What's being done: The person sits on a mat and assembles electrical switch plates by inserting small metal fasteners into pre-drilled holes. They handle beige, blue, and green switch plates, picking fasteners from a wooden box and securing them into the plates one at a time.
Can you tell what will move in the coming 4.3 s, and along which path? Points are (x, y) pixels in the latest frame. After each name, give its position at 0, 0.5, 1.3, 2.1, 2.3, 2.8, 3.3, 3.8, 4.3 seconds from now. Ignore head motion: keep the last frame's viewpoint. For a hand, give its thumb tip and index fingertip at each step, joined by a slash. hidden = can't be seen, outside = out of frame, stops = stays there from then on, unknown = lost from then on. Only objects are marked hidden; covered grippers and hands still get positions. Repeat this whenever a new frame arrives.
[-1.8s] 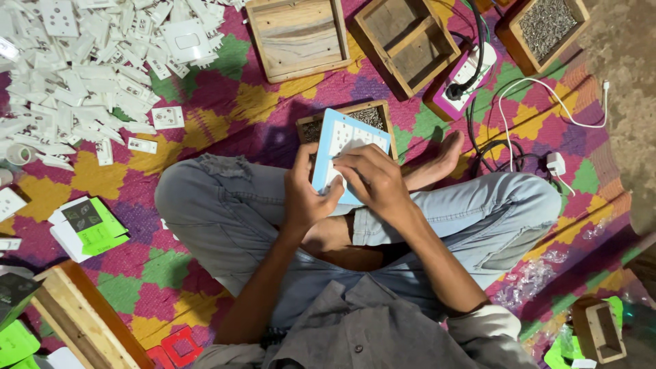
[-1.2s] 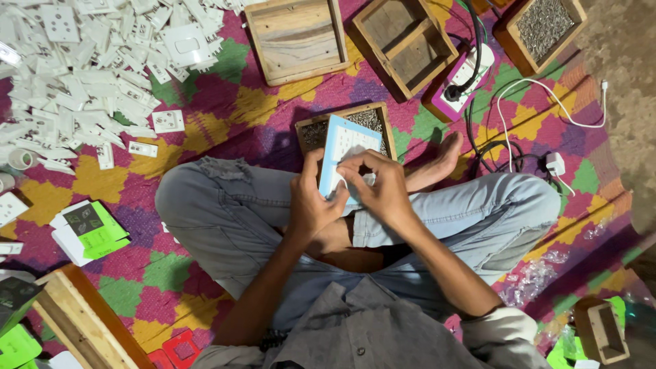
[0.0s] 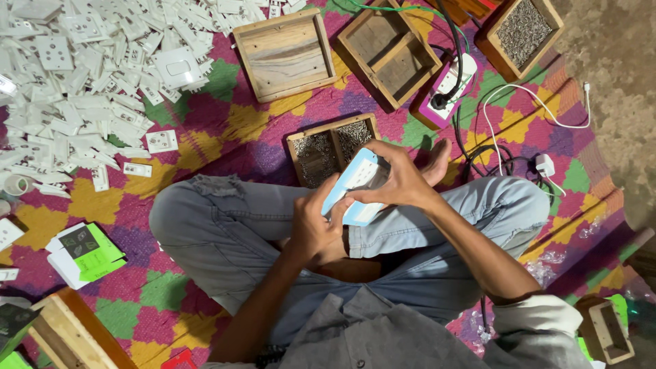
blue switch plate with beige back: (359, 186) (358, 184) (352, 184) (349, 180) (350, 178) (349, 183) (348, 182) (345, 192) (346, 194)
left hand: (350, 198)/(338, 175) (347, 196)/(337, 173) (328, 185)/(336, 175) (337, 190)/(329, 169) (339, 189)/(330, 169) (344, 190)/(331, 171) (342, 184)/(333, 171) (317, 172)/(320, 166) (324, 184)/(314, 173)
right hand: (353, 197)/(357, 163) (354, 196)/(355, 166) (334, 200)/(345, 149) (334, 198)/(337, 137) (336, 195)/(338, 135) (340, 192)/(338, 136) (336, 192)/(338, 135) (362, 201)/(357, 167) (372, 196)/(367, 183)

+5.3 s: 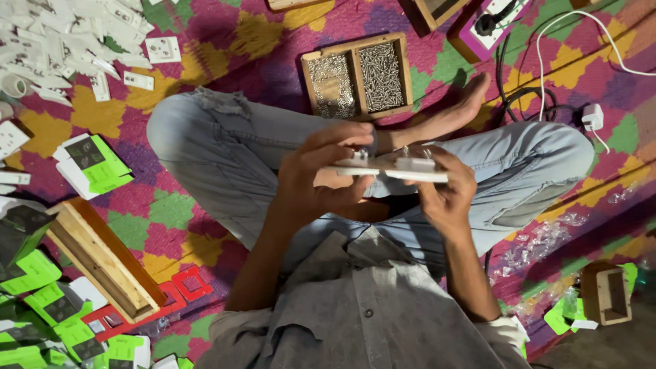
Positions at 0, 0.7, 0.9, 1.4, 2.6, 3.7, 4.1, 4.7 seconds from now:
blue switch plate with beige back: (383, 170) (379, 186) (376, 189) (378, 196) (360, 160) (379, 153) (282, 116) (278, 117)
left hand: (372, 175)/(346, 144) (347, 181)/(299, 145) (345, 181)/(305, 150) (347, 188)/(319, 183) (346, 146)/(307, 100) (394, 214)/(349, 113) (283, 150)/(299, 119) (247, 155)/(303, 114)
right hand: (409, 167)/(414, 151) (408, 210)/(418, 182) (405, 213)/(415, 186) (405, 218)/(414, 194) (376, 191)/(393, 171) (407, 171)/(396, 134) (390, 70)/(377, 60) (357, 107)/(355, 99)

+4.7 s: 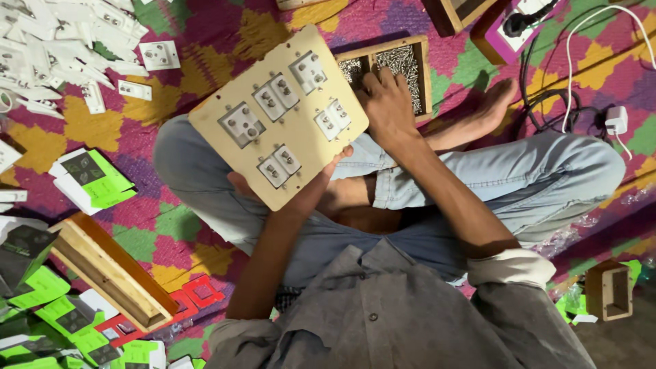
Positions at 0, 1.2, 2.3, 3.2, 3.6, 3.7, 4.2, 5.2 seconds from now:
blue switch plate with beige back: (279, 117) (326, 128) (345, 130) (350, 136) (349, 135) (349, 136) (352, 136) (356, 144)
left hand: (246, 158)/(305, 114) (317, 207)/(342, 128) (343, 226)/(339, 113) (340, 226)/(349, 119) (342, 227)/(347, 119) (344, 227)/(347, 119) (344, 228)/(348, 115) (355, 232)/(348, 117)
right hand: (360, 104)/(358, 95) (365, 109)/(365, 96) (362, 107)/(366, 103) (377, 109)/(373, 81) (372, 110)/(373, 79) (374, 108)/(373, 81) (373, 108)/(369, 80) (371, 112)/(366, 83)

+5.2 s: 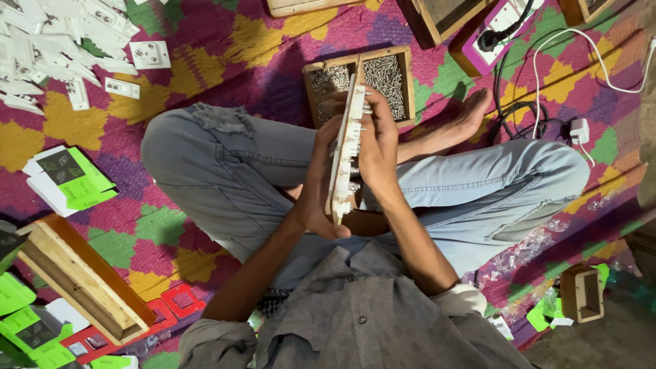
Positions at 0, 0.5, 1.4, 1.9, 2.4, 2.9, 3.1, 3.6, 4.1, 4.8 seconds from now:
blue switch plate with beige back: (346, 147) (337, 137) (396, 114) (274, 52) (295, 44) (308, 32) (316, 9) (329, 26) (336, 34) (325, 45)
left hand: (347, 229)/(340, 120) (365, 218)/(320, 108) (357, 108)/(363, 96) (248, 92)/(228, 70) (277, 94)/(247, 65) (301, 92)/(261, 53) (305, 85)/(266, 42) (315, 85)/(278, 33) (322, 86)/(293, 35) (317, 99)/(281, 53)
right hand: (360, 117)/(356, 90) (402, 146)/(380, 102) (464, 96)/(481, 92) (387, 118)/(384, 103) (380, 111)/(377, 106) (385, 106)/(381, 95) (387, 102)/(385, 88) (380, 95)/(385, 90) (380, 90)/(389, 91) (388, 92)/(386, 86)

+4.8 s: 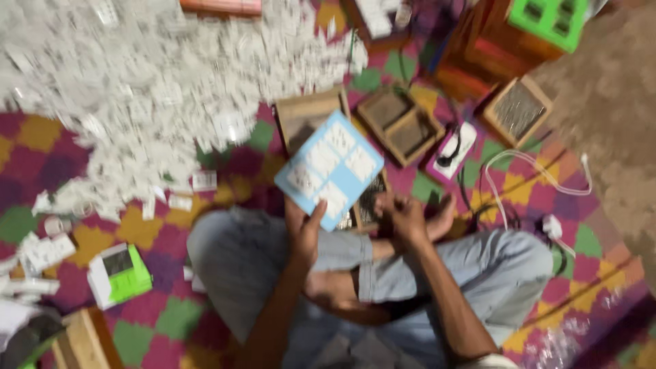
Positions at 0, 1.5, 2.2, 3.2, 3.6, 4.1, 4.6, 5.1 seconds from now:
blue switch plate with beige back: (329, 171) (323, 181) (363, 219) (347, 251) (348, 252) (347, 252) (267, 215) (271, 221)
left hand: (325, 204)/(301, 178) (323, 213)/(300, 194) (341, 238)/(328, 228) (327, 254)/(347, 240) (334, 262)/(351, 233) (332, 275)/(347, 257) (248, 224)/(270, 190) (232, 224)/(263, 192)
right hand: (381, 203)/(379, 199) (341, 231)/(339, 218) (404, 213)/(402, 210) (375, 223)/(370, 220) (368, 223)/(376, 222) (367, 217)/(367, 217) (345, 221)/(337, 211) (329, 224)/(324, 215)

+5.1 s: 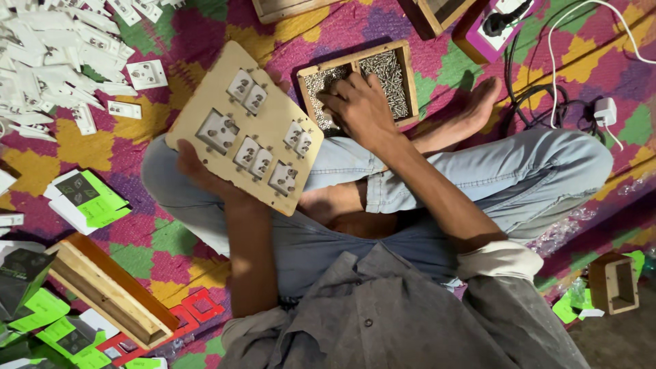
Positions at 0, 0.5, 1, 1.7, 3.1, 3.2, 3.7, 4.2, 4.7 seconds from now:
blue switch plate with beige back: (245, 128) (271, 128) (310, 128) (340, 143) (336, 152) (337, 152) (344, 152) (349, 154) (345, 148)
left hand: (182, 143)/(227, 78) (215, 128)/(253, 92) (268, 117)/(328, 79) (311, 117)/(352, 108) (297, 121)/(347, 112) (299, 121)/(348, 113) (317, 129)/(358, 121) (329, 133)/(364, 129) (305, 113)/(348, 104)
right hand: (330, 113)/(322, 100) (330, 113)/(326, 105) (377, 90)/(378, 91) (383, 99)/(380, 89) (373, 106)/(375, 97) (373, 106)/(375, 97) (374, 103)/(380, 101) (385, 91)/(390, 111) (380, 104)/(384, 93)

